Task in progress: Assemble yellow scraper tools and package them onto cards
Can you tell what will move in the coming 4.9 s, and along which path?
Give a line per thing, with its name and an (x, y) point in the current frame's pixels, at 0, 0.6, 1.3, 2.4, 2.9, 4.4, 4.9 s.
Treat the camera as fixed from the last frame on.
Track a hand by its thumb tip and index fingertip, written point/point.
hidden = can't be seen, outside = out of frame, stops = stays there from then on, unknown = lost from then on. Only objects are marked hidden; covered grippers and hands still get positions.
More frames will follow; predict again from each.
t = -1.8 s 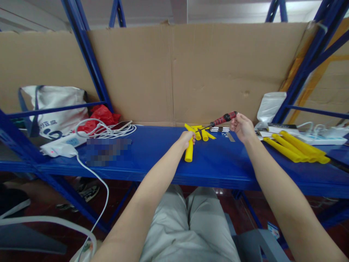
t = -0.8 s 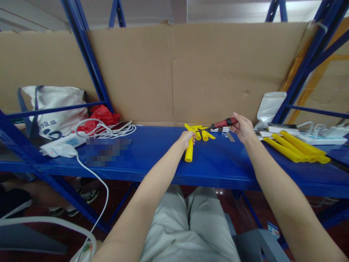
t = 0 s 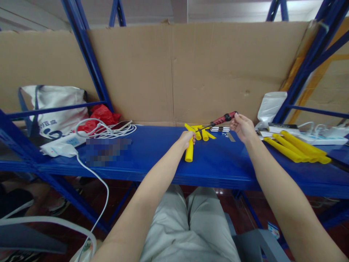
red and black screwdriver: (220, 121) (220, 122) (225, 127) (203, 142) (202, 142) (206, 143) (206, 143)
yellow T-shaped scraper: (190, 146) (190, 146) (191, 146) (191, 146) (193, 144) (202, 136) (202, 137)
left hand: (196, 135)/(197, 133) (197, 135)/(197, 133) (198, 135)/(199, 132) (197, 135)/(198, 133) (198, 134)/(198, 127) (201, 142)/(207, 137) (202, 142)/(208, 137)
right hand: (232, 111)/(235, 117) (233, 110)/(239, 119) (234, 113)/(242, 121) (210, 142)/(216, 144) (210, 142)/(215, 145) (232, 138)/(230, 134) (226, 138)/(223, 136)

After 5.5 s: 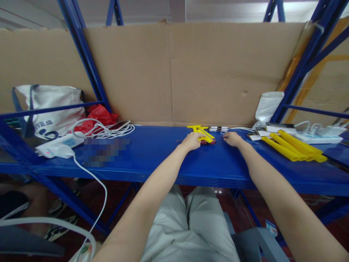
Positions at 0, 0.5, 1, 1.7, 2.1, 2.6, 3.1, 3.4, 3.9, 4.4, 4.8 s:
yellow T-shaped scraper: (201, 136) (201, 136) (202, 135) (203, 134) (204, 133) (203, 132) (203, 132) (202, 132) (195, 137) (195, 140) (197, 143)
left hand: (200, 141)/(206, 137) (200, 141)/(205, 136) (200, 140)/(205, 135) (200, 140)/(205, 134) (200, 140)/(205, 133) (199, 137)/(204, 131) (198, 139)/(209, 131) (199, 139)/(208, 129) (198, 132)/(199, 117) (199, 132)/(196, 123) (203, 135)/(202, 125)
right hand: (224, 138)/(221, 137) (225, 139)/(223, 140) (216, 134)/(215, 135) (209, 135)/(208, 135) (208, 135)/(207, 130) (208, 134)/(207, 137) (210, 131)/(211, 135) (209, 128)/(211, 133) (220, 131)/(217, 131) (227, 137)/(224, 134) (228, 138)/(225, 136)

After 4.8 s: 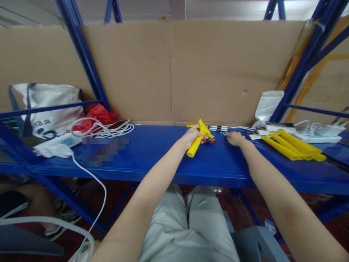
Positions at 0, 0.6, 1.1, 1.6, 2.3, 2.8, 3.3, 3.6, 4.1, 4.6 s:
left hand: (203, 134)/(202, 124) (202, 135)/(202, 125) (203, 135)/(203, 126) (203, 135)/(202, 125) (207, 136)/(206, 126) (207, 137)/(207, 127) (207, 138)/(207, 127) (206, 138)/(207, 127) (207, 140)/(207, 127) (199, 132)/(195, 123)
right hand: (228, 137)/(225, 135) (222, 136)/(219, 138) (222, 136)/(221, 137) (222, 138)/(219, 137) (210, 128)/(211, 127) (208, 127)/(212, 127) (208, 128)/(210, 128) (207, 127)/(211, 129) (207, 128)/(213, 128) (208, 145)/(209, 142)

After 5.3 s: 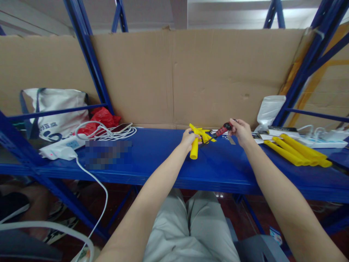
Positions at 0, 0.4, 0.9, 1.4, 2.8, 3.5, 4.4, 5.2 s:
red and black screwdriver: (220, 132) (232, 126) (231, 126) (232, 126) (228, 125) (215, 123) (220, 124) (222, 123)
left hand: (199, 136)/(194, 128) (202, 139)/(201, 130) (204, 143)/(206, 136) (205, 144)/(207, 136) (203, 142)/(204, 134) (194, 137)/(190, 128) (196, 139)/(194, 129) (197, 137)/(195, 125)
right hand: (228, 117)/(234, 124) (252, 110)/(253, 122) (250, 112)/(251, 123) (251, 112)/(252, 123) (245, 113)/(244, 116) (231, 116)/(231, 122) (236, 114)/(235, 120) (240, 112)/(238, 119)

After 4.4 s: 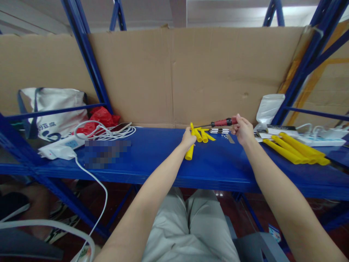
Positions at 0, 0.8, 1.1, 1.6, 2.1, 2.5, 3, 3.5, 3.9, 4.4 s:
red and black screwdriver: (219, 123) (221, 122) (220, 120) (222, 122) (219, 119) (220, 121) (217, 119) (214, 117) (214, 119) (215, 120)
left hand: (195, 138)/(193, 128) (196, 136)/(194, 124) (197, 135)/(194, 124) (197, 136)/(195, 124) (194, 135)/(193, 123) (194, 134)/(192, 122) (194, 132)/(191, 123) stops
right hand: (235, 113)/(234, 118) (239, 111)/(237, 118) (240, 110)/(239, 118) (241, 109)/(238, 120) (239, 110)/(239, 120) (238, 110)/(235, 119) (235, 111)/(236, 120) (231, 102)/(230, 110) (231, 110)/(230, 118) (234, 109)/(232, 119)

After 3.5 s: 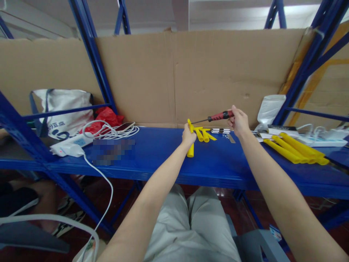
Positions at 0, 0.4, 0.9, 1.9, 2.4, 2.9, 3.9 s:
right hand: (231, 102)/(231, 111) (231, 110)/(230, 118) (234, 109)/(233, 119) (235, 109)/(232, 119) (232, 109)/(231, 118) (232, 110)/(234, 121) (229, 118)/(233, 123)

